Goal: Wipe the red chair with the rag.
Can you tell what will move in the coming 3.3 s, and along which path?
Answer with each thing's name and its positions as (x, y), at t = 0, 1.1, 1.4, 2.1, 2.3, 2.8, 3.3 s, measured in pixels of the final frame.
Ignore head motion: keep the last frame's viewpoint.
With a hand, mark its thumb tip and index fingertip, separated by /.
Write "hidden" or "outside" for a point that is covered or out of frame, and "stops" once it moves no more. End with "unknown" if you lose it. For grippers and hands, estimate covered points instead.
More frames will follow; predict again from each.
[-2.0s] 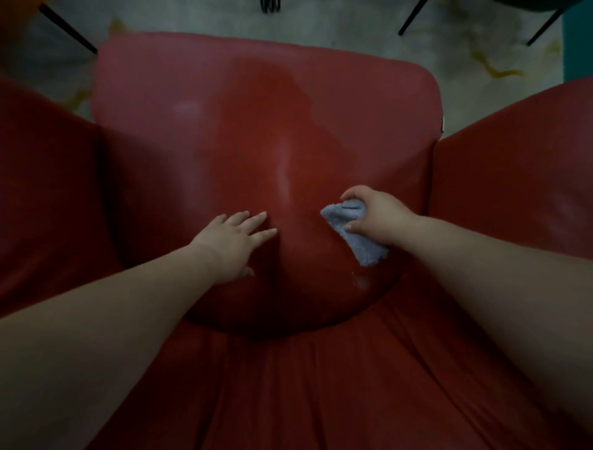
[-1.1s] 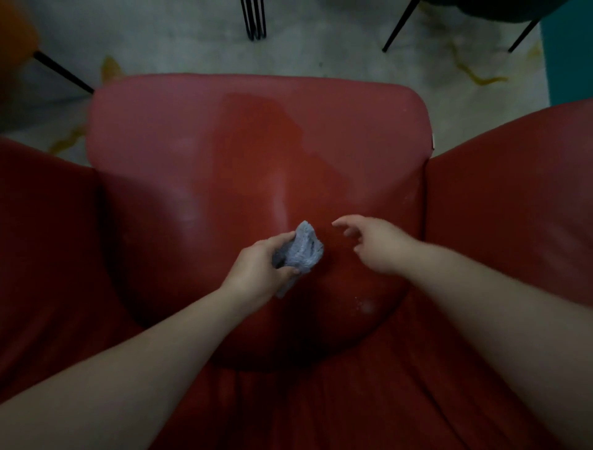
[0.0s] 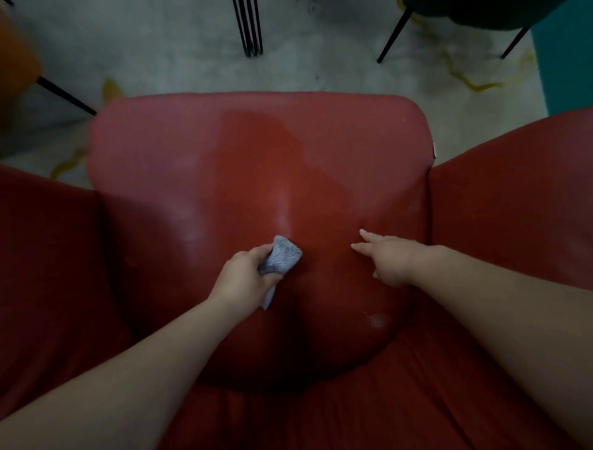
small grey-blue rag: (280, 261) (370, 197) (413, 174) (404, 233) (411, 216) (371, 248) (374, 231)
left hand: (278, 274)/(277, 242) (354, 208)/(372, 181) (397, 182)/(420, 157) (392, 233)/(408, 231) (393, 210)/(417, 205) (357, 255)/(380, 249) (352, 226)/(375, 228)
right hand: (386, 268)/(353, 241) (270, 288)/(319, 272) (236, 306)/(289, 288) (237, 301)/(297, 281) (239, 299)/(291, 283) (274, 285)/(322, 275) (282, 277)/(322, 276)

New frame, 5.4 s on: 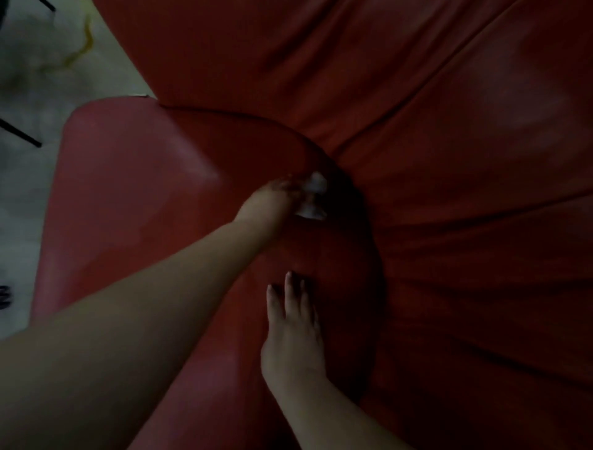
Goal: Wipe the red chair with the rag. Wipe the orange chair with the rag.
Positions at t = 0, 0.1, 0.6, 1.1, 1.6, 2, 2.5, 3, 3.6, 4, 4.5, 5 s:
small grey-blue rag: (312, 195) (294, 198) (233, 241) (201, 300) (78, 386) hidden hidden hidden hidden hidden hidden hidden
left hand: (300, 207)/(310, 190) (278, 211)/(293, 194) (223, 268)/(235, 247) (184, 320)/(201, 292) (94, 421)/(39, 386) unknown
right hand: (262, 317)/(258, 276) (274, 313)/(279, 273) (263, 310)/(268, 274) (270, 314)/(271, 275) (136, 366)/(155, 302) unknown

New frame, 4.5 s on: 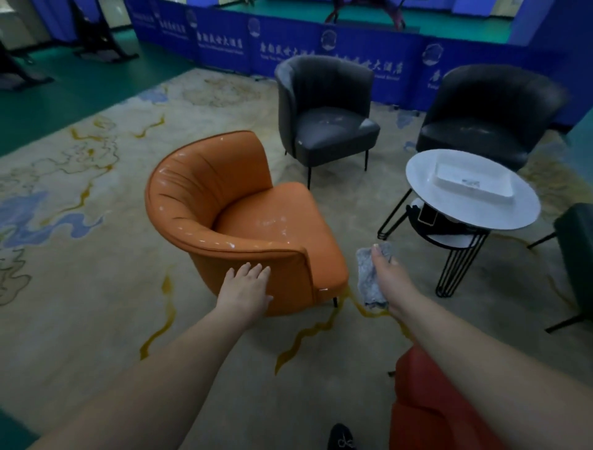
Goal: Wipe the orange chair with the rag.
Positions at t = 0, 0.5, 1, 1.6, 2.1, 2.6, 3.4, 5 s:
small grey-blue rag: (371, 276) (358, 239) (331, 190) (312, 151) (299, 153) (297, 153) (287, 151) (278, 244)
left hand: (274, 290)/(268, 261) (284, 254)/(276, 232) (268, 204)/(263, 187) (262, 178)/(247, 168) (247, 186)/(225, 179) (270, 194)/(248, 191) (296, 201)/(277, 205) unknown
right hand: (374, 245)/(372, 253) (354, 215)/(352, 224) (327, 171)/(325, 181) (303, 138)/(302, 148) (289, 139)/(289, 149) (286, 140)/(284, 149) (274, 143)/(275, 150) (284, 244)/(275, 249)

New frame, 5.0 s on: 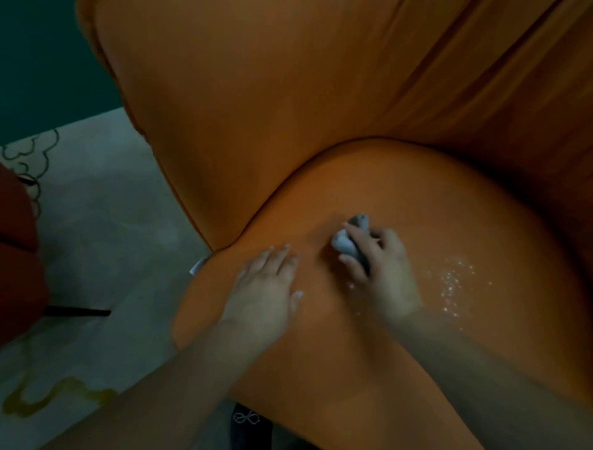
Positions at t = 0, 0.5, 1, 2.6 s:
small grey-blue rag: (351, 240) (376, 253) (400, 265) hidden

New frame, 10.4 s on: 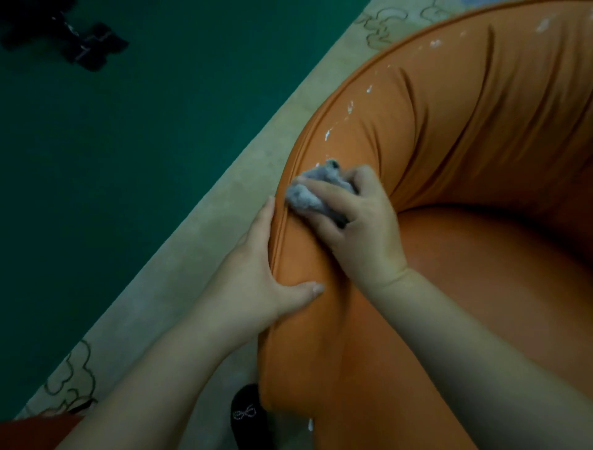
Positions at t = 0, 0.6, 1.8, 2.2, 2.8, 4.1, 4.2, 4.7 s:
small grey-blue rag: (318, 189) (318, 205) (352, 137) (362, 107) (374, 112) (398, 104) (396, 84) (426, 88)
left hand: (325, 287)/(281, 187) (314, 275)/(281, 167) (317, 184)/(323, 96) (324, 164)/(334, 84) (330, 133)/(355, 62) (352, 78)/(385, 38) (356, 79)/(394, 39) (363, 65)/(410, 30)
right hand: (307, 202)/(309, 172) (300, 219)/(305, 190) (336, 149)/(343, 120) (344, 96)/(355, 98) (394, 81)/(389, 91) (411, 77)/(416, 91) (405, 60)/(410, 78) (441, 63)/(449, 69)

